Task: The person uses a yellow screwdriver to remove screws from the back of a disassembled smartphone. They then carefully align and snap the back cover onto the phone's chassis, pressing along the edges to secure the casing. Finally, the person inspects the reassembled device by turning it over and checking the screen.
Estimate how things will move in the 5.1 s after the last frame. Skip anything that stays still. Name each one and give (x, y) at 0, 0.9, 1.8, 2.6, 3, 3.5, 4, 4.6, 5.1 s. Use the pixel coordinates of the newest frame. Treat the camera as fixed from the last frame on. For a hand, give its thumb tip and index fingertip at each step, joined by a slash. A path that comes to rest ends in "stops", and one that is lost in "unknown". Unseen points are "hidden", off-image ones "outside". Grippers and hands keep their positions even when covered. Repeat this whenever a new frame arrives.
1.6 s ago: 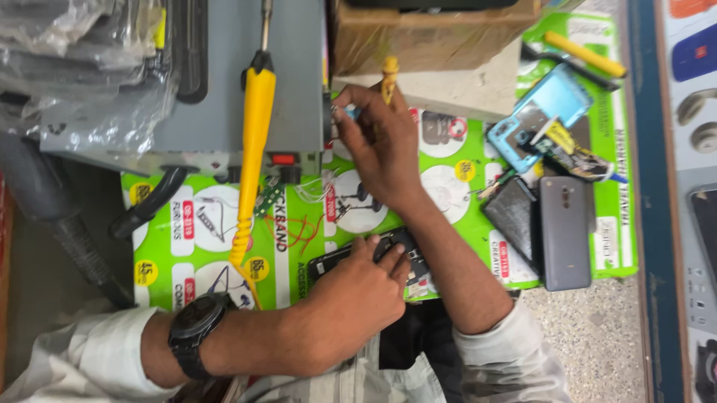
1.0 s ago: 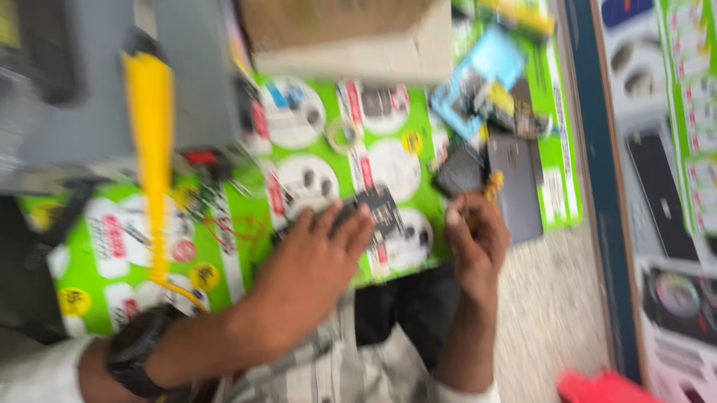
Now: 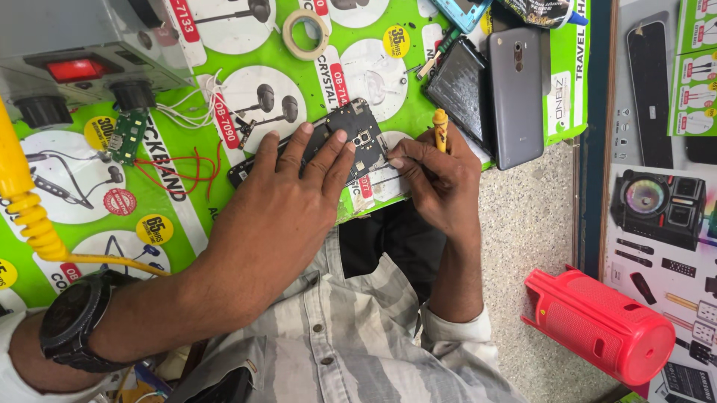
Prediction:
yellow screwdriver: (440, 134) (473, 151) (455, 132) (457, 135) (468, 136) (460, 130) (453, 115) stops
left hand: (317, 199)/(339, 140) (315, 198)/(339, 140) (317, 206)/(355, 147) (335, 212)/(373, 156) (342, 213)/(379, 159) (333, 208)/(369, 163) (334, 205)/(368, 164) (341, 205)/(378, 155) (336, 205)/(374, 159)
right hand: (392, 159)/(396, 149) (446, 137)/(552, 141) (426, 129)/(523, 108) (423, 130)/(524, 111) (432, 129)/(535, 113) (435, 126)/(526, 91) (438, 112)/(515, 77) (432, 114)/(520, 72) (431, 118)/(524, 77)

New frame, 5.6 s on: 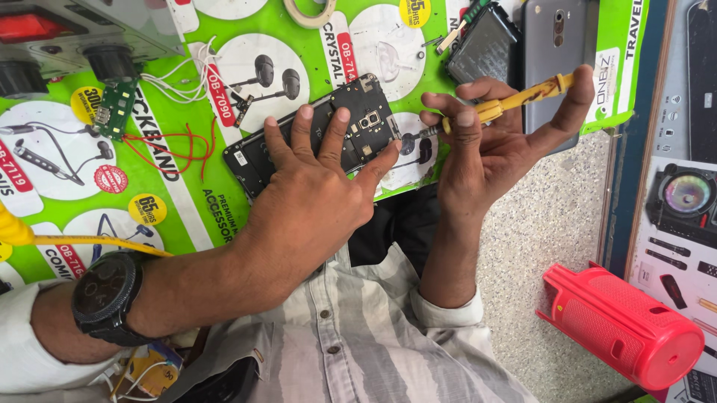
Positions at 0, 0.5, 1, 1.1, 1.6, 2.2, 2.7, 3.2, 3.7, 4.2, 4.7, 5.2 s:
yellow screwdriver: (490, 110) (489, 109) (487, 116) (486, 117) (486, 125) (453, 150) (447, 136) (443, 140) (437, 137) (443, 146) (437, 136) (436, 139)
left hand: (344, 185)/(391, 139) (343, 188)/(389, 139) (341, 188)/(389, 142) (342, 186)/(391, 141) (342, 189)/(388, 144) (339, 186)/(381, 140) (321, 191)/(354, 126) (313, 187)/(346, 127) (317, 186)/(344, 126) (314, 188)/(346, 125) (314, 187)/(344, 123) (315, 189)/(340, 122)
right hand: (464, 103)/(580, 87) (464, 103)/(579, 85) (458, 106)/(576, 93) (457, 108)/(576, 95) (457, 115)/(578, 113) (442, 158)/(511, 154) (484, 157)/(531, 135) (452, 147)/(527, 139) (460, 148)/(508, 132) (453, 168)/(508, 148) (458, 141)/(517, 129) (435, 146)/(501, 138)

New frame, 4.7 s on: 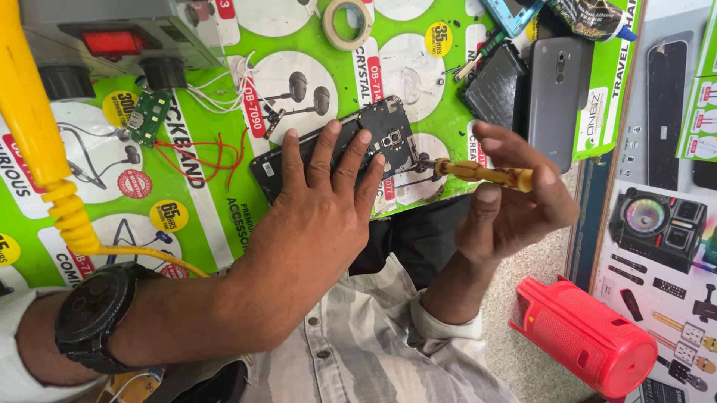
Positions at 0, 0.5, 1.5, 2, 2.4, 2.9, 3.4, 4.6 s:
yellow screwdriver: (470, 171) (478, 178) (482, 192) (483, 188) (483, 183) (478, 190) (482, 192) (424, 65)
opened black smartphone chassis: (333, 151) (335, 156) (337, 157) (337, 157) (339, 157) (338, 157) (340, 155) (355, 157)
left hand: (340, 213)/(375, 150) (341, 214)/(371, 148) (336, 209)/(364, 149) (341, 212)/(368, 151) (341, 209)/(371, 150) (340, 209)/(370, 151) (340, 207)/(370, 148) (341, 195)/(368, 124)
right hand: (490, 177)/(554, 173) (471, 182)/(549, 185) (454, 187)/(549, 191) (456, 184)/(542, 182) (483, 184)/(559, 184) (462, 188)/(538, 201) (466, 181)/(539, 199) (538, 125)/(609, 100)

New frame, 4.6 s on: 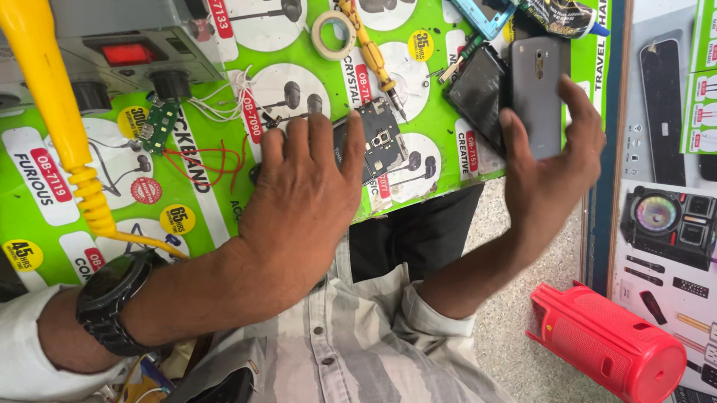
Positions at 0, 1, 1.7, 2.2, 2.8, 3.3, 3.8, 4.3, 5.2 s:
opened black smartphone chassis: (333, 151) (387, 148) (356, 130) (411, 181) (361, 173) (374, 150) stops
grey phone back cover: (538, 98) (606, 111) (478, 117) (616, 120) (457, 122) (374, 181) (377, 193) (367, 190) (357, 182)
left hand: (321, 185)/(341, 119) (399, 167)/(376, 120) (370, 141)/(352, 69) (361, 243)/(398, 150) (345, 171)/(334, 106) (330, 164)/(344, 124) (334, 169)/(305, 127) (320, 168)/(322, 150) (317, 167)/(316, 161)
right hand: (503, 115)/(560, 85) (560, 156)/(600, 114) (487, 190)/(481, 101) (636, 181)/(585, 117) (461, 156)/(484, 104) (412, 174)/(451, 104) (450, 85)/(461, 68) (457, 92)/(461, 77) (401, 144)/(419, 139)

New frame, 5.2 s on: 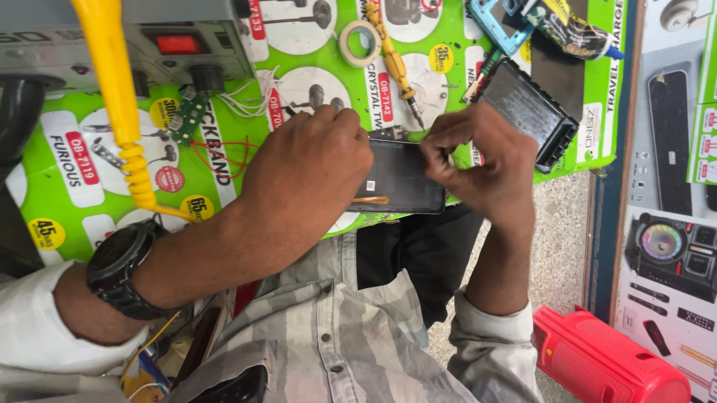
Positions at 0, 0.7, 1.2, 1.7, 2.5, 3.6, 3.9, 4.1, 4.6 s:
grey phone back cover: (379, 176) (376, 182) (382, 178) (386, 180) (380, 175) (435, 196) (429, 197) (428, 197) (440, 205)
left hand: (342, 160)/(340, 154) (339, 171)/(337, 162) (339, 173)/(335, 171) (334, 172)/(333, 166) (337, 159)/(334, 156) (444, 192)/(460, 164) (449, 209)/(465, 178) (448, 201)/(463, 177) (459, 224)/(469, 188)
right hand: (422, 143)/(440, 137) (379, 151)/(383, 131) (373, 145)/(375, 101) (373, 136)/(362, 106) (369, 152)/(361, 128) (445, 191)/(461, 191) (446, 196)/(460, 198) (443, 199)/(464, 197) (438, 200)/(466, 201)

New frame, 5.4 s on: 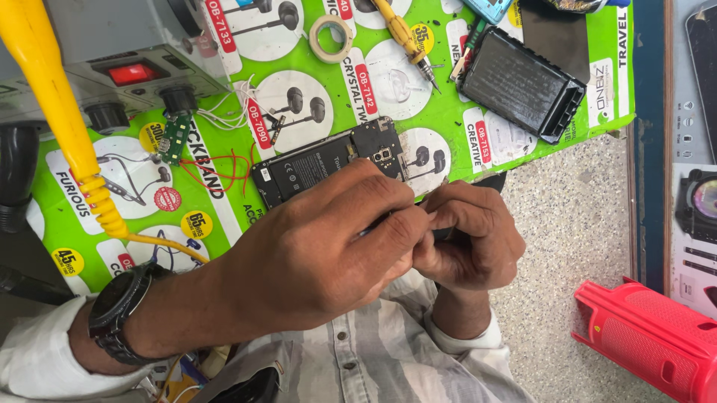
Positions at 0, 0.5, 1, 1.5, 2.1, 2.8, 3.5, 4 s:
grey phone back cover: (431, 229) (427, 209) (375, 215) (376, 209) (381, 162) (371, 168) (390, 191) (387, 190)
left hand: (416, 247)/(417, 220) (416, 242)/(416, 222) (400, 219)/(402, 193) (400, 209)/(400, 187) (366, 156)/(379, 124) (352, 155)/(363, 128) (366, 178)/(383, 149) (370, 175)/(380, 151)
right hand: (406, 218)/(438, 210) (411, 227)/(441, 217) (411, 200)/(429, 190) (408, 195)/(425, 182) (383, 151)/(416, 124) (382, 148)/(471, 163) (396, 175)/(425, 158) (404, 180)/(412, 161)

